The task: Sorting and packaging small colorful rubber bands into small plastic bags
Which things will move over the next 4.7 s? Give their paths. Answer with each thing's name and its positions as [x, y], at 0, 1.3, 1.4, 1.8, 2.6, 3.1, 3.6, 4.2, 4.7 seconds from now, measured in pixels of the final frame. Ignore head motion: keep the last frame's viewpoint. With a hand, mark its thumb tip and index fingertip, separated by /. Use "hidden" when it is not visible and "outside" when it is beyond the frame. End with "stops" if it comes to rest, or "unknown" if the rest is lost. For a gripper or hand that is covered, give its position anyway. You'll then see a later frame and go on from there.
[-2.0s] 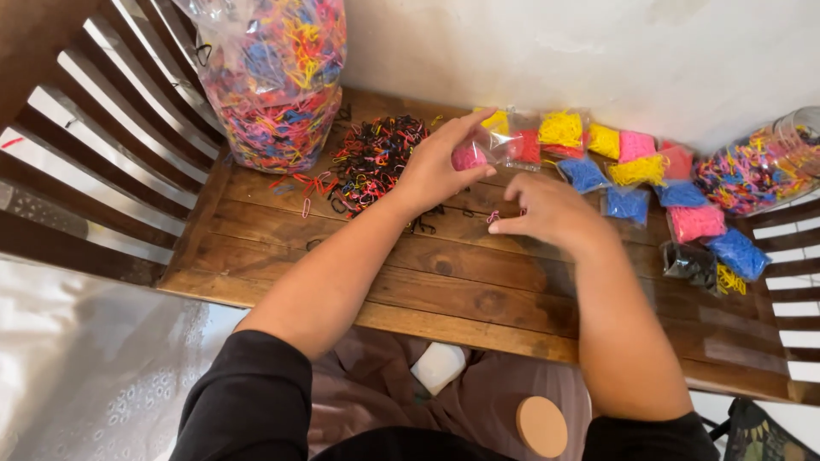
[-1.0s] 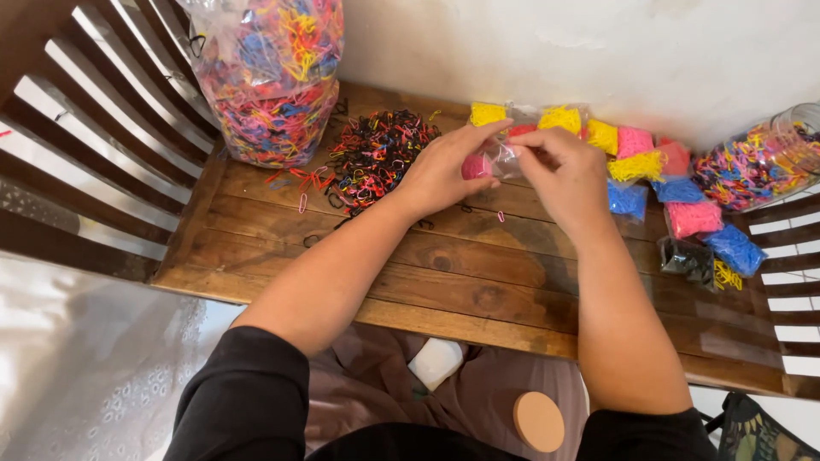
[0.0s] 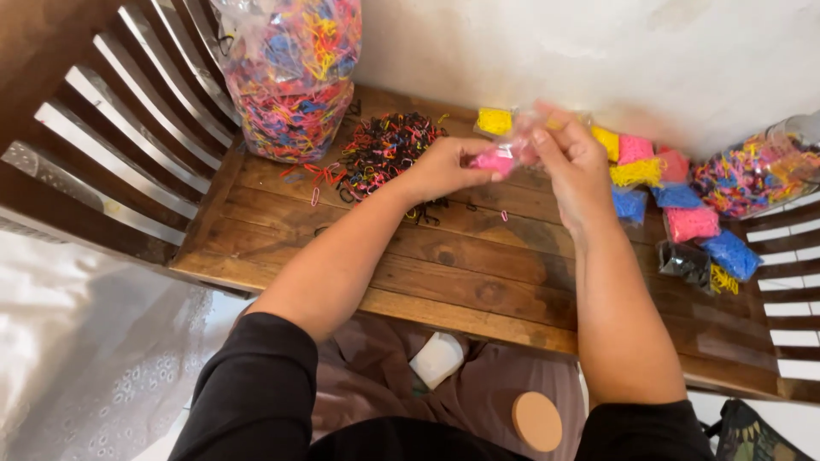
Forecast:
small clear bag of pink rubber bands: [500, 158] [483, 151] [483, 154] [469, 118] [440, 102] [392, 96] [394, 97] [394, 105] [395, 106]
pile of loose mixed-color rubber bands: [388, 156] [388, 156] [388, 156] [388, 156] [388, 156] [380, 171] [399, 168] [413, 179] [413, 179]
left hand: [503, 180]/[508, 153] [492, 170]/[495, 137] [492, 171]/[495, 138] [481, 138]/[482, 105] [448, 124]/[455, 98] [401, 114]/[402, 86] [401, 112]/[402, 84] [406, 119]/[405, 94] [405, 121]/[407, 96]
right hand: [537, 132]/[538, 106] [505, 219]/[503, 213] [504, 220]/[503, 210] [518, 223]/[508, 222] [517, 131]/[520, 123] [367, 200]/[366, 168] [433, 149]/[437, 132] [455, 184]/[453, 183] [453, 159]/[440, 157]

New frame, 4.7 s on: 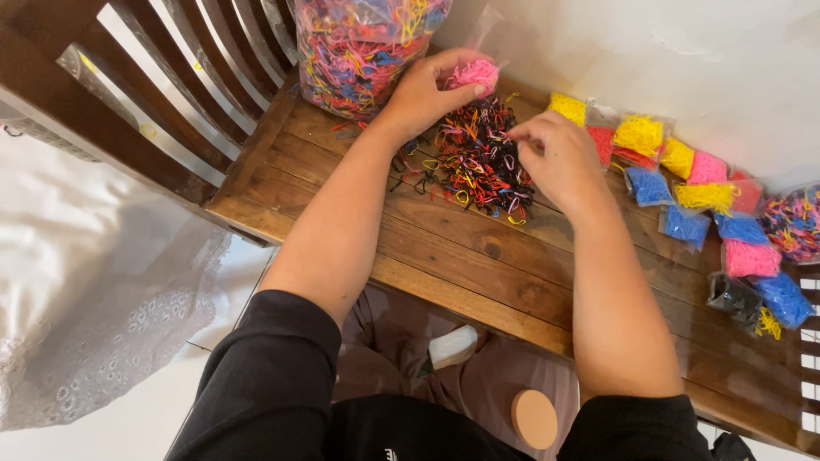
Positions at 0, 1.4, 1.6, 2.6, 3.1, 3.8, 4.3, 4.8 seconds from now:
small pinch of pink rubber bands: hidden hidden hidden [498, 136] [511, 138] [529, 150] [531, 148] [523, 149]
right hand: [524, 144]/[509, 139] [521, 147]/[520, 147] [525, 141]/[524, 141] [497, 137]/[495, 138] [512, 142]/[504, 125] [539, 143]/[522, 135] [530, 148]/[533, 125] [525, 151]/[520, 151]

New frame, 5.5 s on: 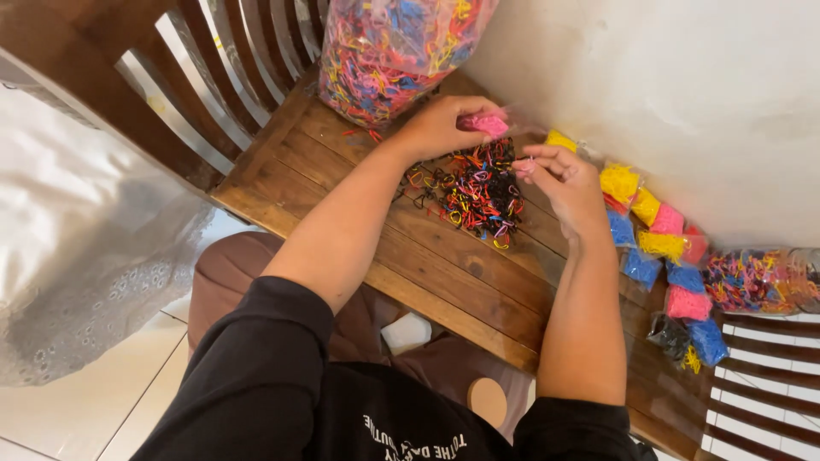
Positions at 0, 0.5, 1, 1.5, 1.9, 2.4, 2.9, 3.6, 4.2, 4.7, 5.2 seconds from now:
small pinch of pink rubber bands: [525, 168] [529, 167] [565, 144] [533, 147] [532, 137] hidden hidden hidden hidden hidden hidden
right hand: [525, 165]/[526, 146] [531, 169]/[533, 149] [565, 138]/[576, 135] [539, 144]/[537, 136] [542, 143]/[547, 118] [512, 201]/[513, 193] [513, 182]/[519, 177] [512, 193]/[511, 188] [523, 176]/[521, 170] [521, 177]/[526, 166] [495, 191]/[493, 189]

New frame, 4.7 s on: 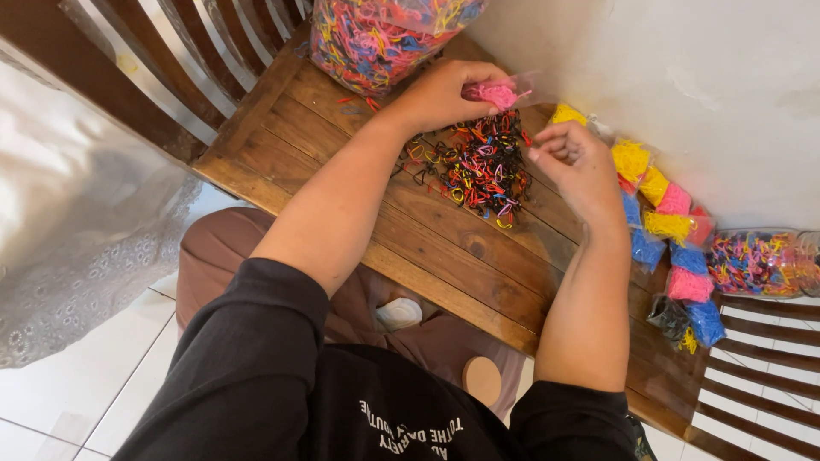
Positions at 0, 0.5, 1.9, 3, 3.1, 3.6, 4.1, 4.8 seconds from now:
left hand: [492, 112]/[508, 93] [492, 113]/[510, 92] [492, 122]/[511, 105] [500, 102]/[512, 76] [499, 104]/[513, 77] [492, 104]/[512, 82] stops
right hand: [529, 153]/[536, 142] [501, 168]/[499, 166] [554, 123]/[546, 109] [507, 150]/[506, 147] [498, 155]/[498, 150] [480, 168]/[475, 151] [484, 163]/[485, 160] [528, 141]/[524, 133]

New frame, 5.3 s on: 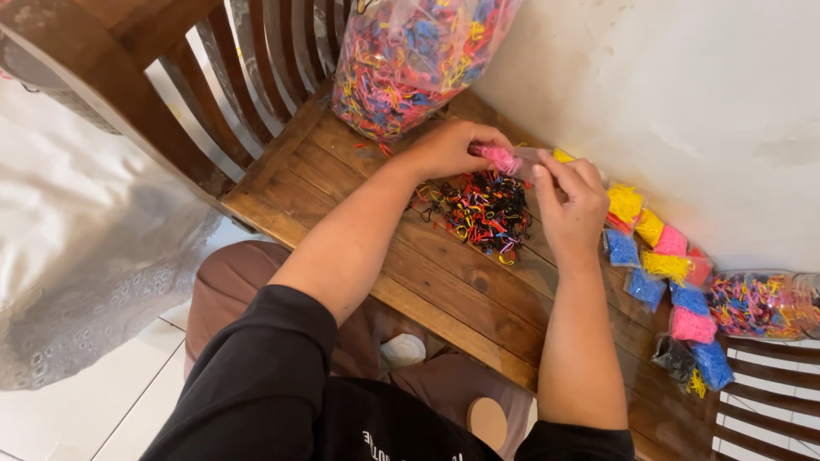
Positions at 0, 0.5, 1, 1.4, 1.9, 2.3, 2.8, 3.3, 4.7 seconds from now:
small clear bag of pink rubber bands: [505, 160] [499, 137] [498, 135] [497, 136] [497, 137] [498, 136] [498, 138] [499, 141] [498, 126]
left hand: [499, 167]/[516, 151] [498, 151]/[512, 129] [490, 149]/[510, 132] [490, 150]/[510, 131] [488, 151]/[510, 130] [489, 150]/[508, 132] [489, 150]/[509, 133] [491, 155]/[510, 136] [499, 141]/[509, 110]
right hand: [540, 164]/[540, 154] [477, 197]/[474, 188] [467, 206]/[463, 191] [514, 187]/[508, 179] [504, 194]/[498, 188] [502, 188]/[501, 184] [470, 191]/[467, 191] [503, 178]/[501, 176] [510, 260]/[509, 245]

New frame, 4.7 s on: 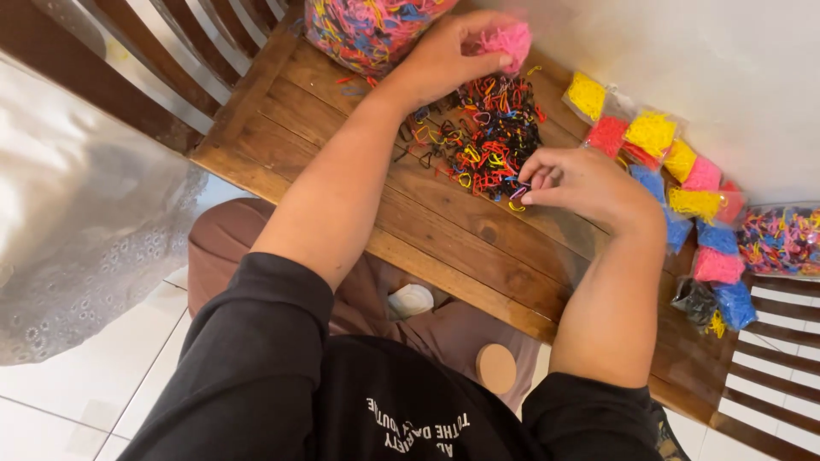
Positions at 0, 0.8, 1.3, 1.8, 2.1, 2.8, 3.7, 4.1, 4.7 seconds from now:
right hand: [522, 204]/[521, 187] [544, 114]/[534, 107] [498, 120]/[498, 107] [537, 114]/[533, 104] [544, 119]/[537, 110] [523, 127]/[522, 125] [547, 115]/[533, 106] [543, 135]/[544, 134] [492, 115]/[492, 105]

